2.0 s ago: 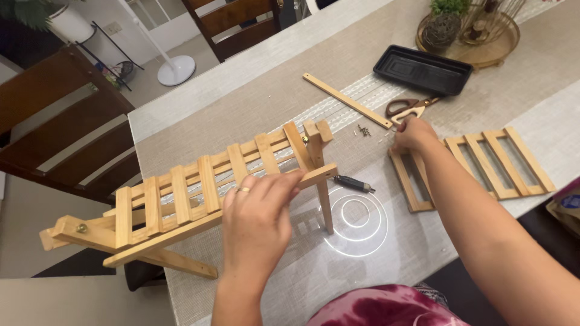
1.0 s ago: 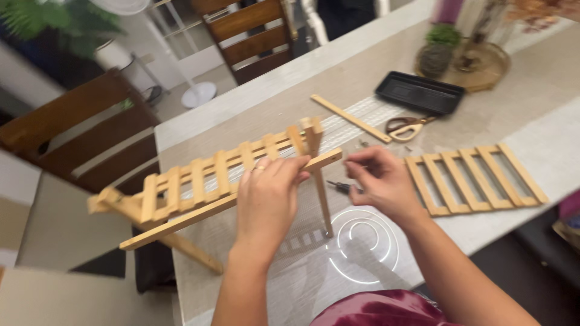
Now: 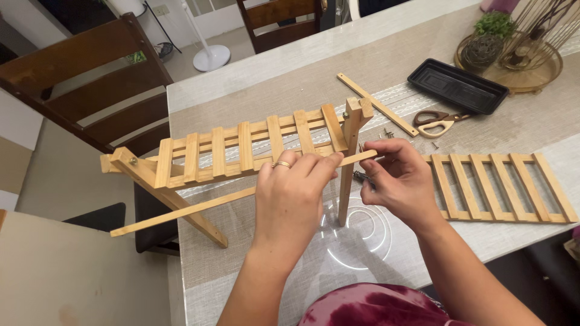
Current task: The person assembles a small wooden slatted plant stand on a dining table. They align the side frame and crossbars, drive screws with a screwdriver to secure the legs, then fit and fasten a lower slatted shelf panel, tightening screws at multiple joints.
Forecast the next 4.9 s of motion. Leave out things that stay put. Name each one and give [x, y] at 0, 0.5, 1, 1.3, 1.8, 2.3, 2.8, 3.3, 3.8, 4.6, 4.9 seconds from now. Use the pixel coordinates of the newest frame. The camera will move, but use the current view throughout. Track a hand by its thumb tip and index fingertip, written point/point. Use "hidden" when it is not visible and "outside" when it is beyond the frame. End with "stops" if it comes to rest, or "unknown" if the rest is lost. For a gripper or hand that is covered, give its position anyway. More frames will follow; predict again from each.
wooden slatted plant stand frame: [237, 154] [237, 154] [237, 154] [237, 154] [237, 154] [237, 154] [237, 154] [237, 154] [237, 154] [247, 173] [253, 202]
long wooden crossbar: [246, 193] [244, 186] [271, 190] [316, 170] [340, 148] [341, 142] [315, 178] [288, 177] [252, 163] [259, 194] [273, 230]
left hand: [328, 173]/[338, 157] [328, 169]/[336, 153] [356, 158]/[341, 123] [361, 167]/[341, 136] [354, 146]/[344, 138] [357, 144]/[345, 137] [384, 221]/[379, 215] [287, 189]/[293, 184] [330, 169]/[296, 125] [363, 140]/[342, 103] [381, 155]/[350, 115]
right hand: [363, 166]/[368, 147] [360, 164]/[366, 148] [362, 156]/[365, 142] [360, 148]/[365, 136] [358, 143]/[367, 130] [363, 145]/[363, 126] [362, 139]/[370, 128] [370, 131]/[370, 127] [371, 132]/[362, 125] [374, 130]/[368, 127] [387, 136]/[378, 134]

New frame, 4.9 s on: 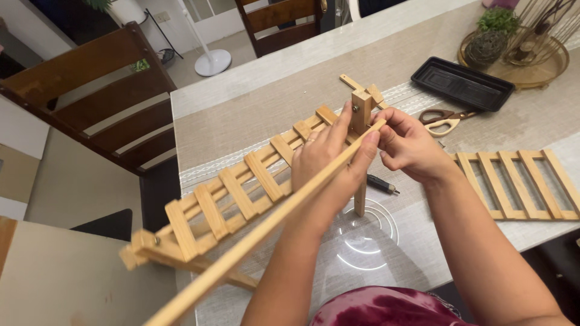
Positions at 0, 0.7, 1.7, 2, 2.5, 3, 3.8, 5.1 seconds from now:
wooden slatted plant stand frame: [258, 181] [253, 171] [270, 158] [254, 162] [253, 167] stops
long wooden crossbar: [276, 216] [252, 193] [298, 177] [295, 179] [346, 123] stops
black-handled screwdriver: [381, 185] [381, 185] [381, 185] [381, 185] [381, 185] [381, 185] [381, 185] [414, 137]
left hand: [377, 138]/[348, 103] [321, 161]/[335, 148] [355, 139]/[324, 90] [365, 126]/[340, 91] [359, 124]/[341, 93] [363, 124]/[340, 100] [366, 122]/[337, 102] [364, 123]/[334, 98]
right hand: [384, 125]/[375, 124] [375, 131]/[367, 133] [368, 121]/[365, 124] [368, 120]/[363, 117] [368, 119]/[362, 106] [367, 119]/[361, 109] [376, 166]/[380, 158] [414, 153]/[416, 127]

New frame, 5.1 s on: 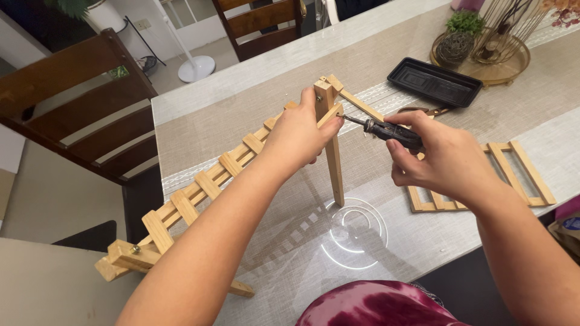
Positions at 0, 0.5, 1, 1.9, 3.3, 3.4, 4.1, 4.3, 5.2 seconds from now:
black-handled screwdriver: [388, 131] [382, 130] [372, 124] [369, 123] [368, 122] [374, 126] [384, 127] [387, 121] [370, 124]
right hand: [390, 147]/[391, 123] [383, 148]/[395, 124] [381, 142]/[385, 116] [372, 139]/[393, 128] [368, 134]/[379, 125] [363, 122]/[356, 124] [375, 144]/[384, 120] [393, 143]/[398, 114] [390, 146]/[376, 120]

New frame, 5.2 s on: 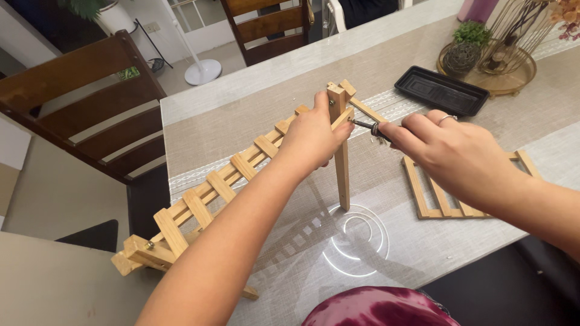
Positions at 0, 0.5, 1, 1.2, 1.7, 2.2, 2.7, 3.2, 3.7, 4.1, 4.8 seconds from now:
black-handled screwdriver: [380, 130] [383, 129] [383, 129] [384, 128] [383, 134] [377, 128] [378, 127] [374, 128] [373, 126] [374, 125] [369, 124]
left hand: [351, 125]/[324, 100] [349, 124]/[323, 99] [349, 122]/[324, 96] [350, 122]/[325, 98] [357, 117]/[327, 85] [348, 124]/[322, 96] stops
right hand: [400, 153]/[387, 127] [393, 139]/[399, 123] [388, 145]/[384, 137] [387, 155]/[395, 125] [381, 130]/[384, 141] [381, 141]/[396, 132] [380, 148]/[362, 114] [382, 142]/[379, 133] [395, 142]/[386, 121] [379, 126]/[386, 130] [381, 153]/[383, 136]

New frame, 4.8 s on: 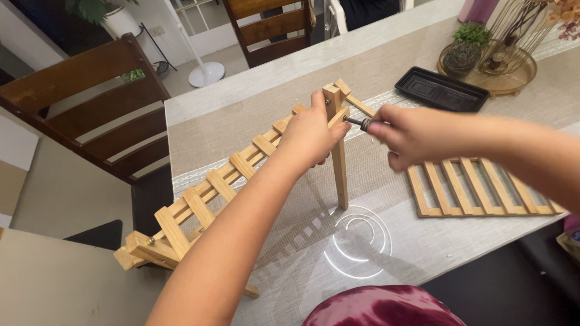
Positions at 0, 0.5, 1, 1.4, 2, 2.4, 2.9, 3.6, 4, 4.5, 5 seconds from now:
black-handled screwdriver: [368, 125] [372, 128] [372, 125] [369, 126] [374, 131] [366, 128] [370, 132] [370, 129] [368, 126] [370, 133] [363, 136]
right hand: [379, 154]/[382, 136] [390, 142]/[373, 118] [374, 138]/[372, 133] [372, 143]/[398, 132] [374, 132]/[360, 143] [368, 145]/[387, 125] [366, 146]/[352, 144] [373, 147]/[383, 122] [370, 137]/[386, 138] [369, 140]/[380, 134] [361, 129]/[355, 149]

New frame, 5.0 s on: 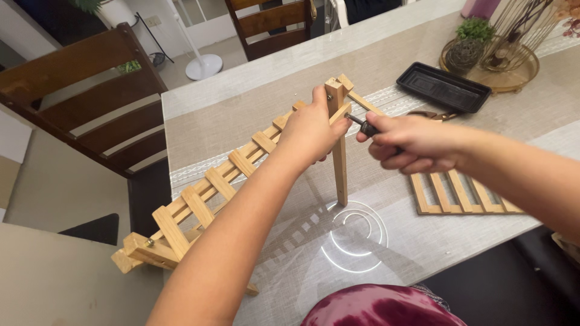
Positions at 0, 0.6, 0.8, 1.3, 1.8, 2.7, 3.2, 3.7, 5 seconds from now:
wooden slatted plant stand frame: [241, 165] [238, 169] [240, 167] [241, 167] [240, 169] [239, 170] [242, 165] [258, 164] [258, 164]
long wooden crossbar: [339, 114] [330, 110] [329, 113] [252, 201] [245, 209] [238, 221] [247, 210] [282, 172] [282, 172]
black-handled screwdriver: [370, 129] [381, 133] [392, 132] [370, 117] [356, 114] [367, 109] [391, 133] [368, 175] hidden
left hand: [348, 120]/[323, 94] [344, 113]/[318, 97] [337, 129]/[320, 96] [329, 123]/[312, 90] [330, 126]/[312, 93] [329, 124]/[310, 93] [328, 131]/[316, 97] [378, 177]/[376, 167] [332, 211]/[330, 206]
right hand: [368, 123]/[360, 143] [381, 141]/[366, 137] [381, 147]/[376, 121] [366, 132]/[362, 101] [390, 127]/[365, 95] [362, 140]/[362, 114] [390, 149]/[391, 132] [368, 184]/[371, 171] [350, 181]/[342, 183]

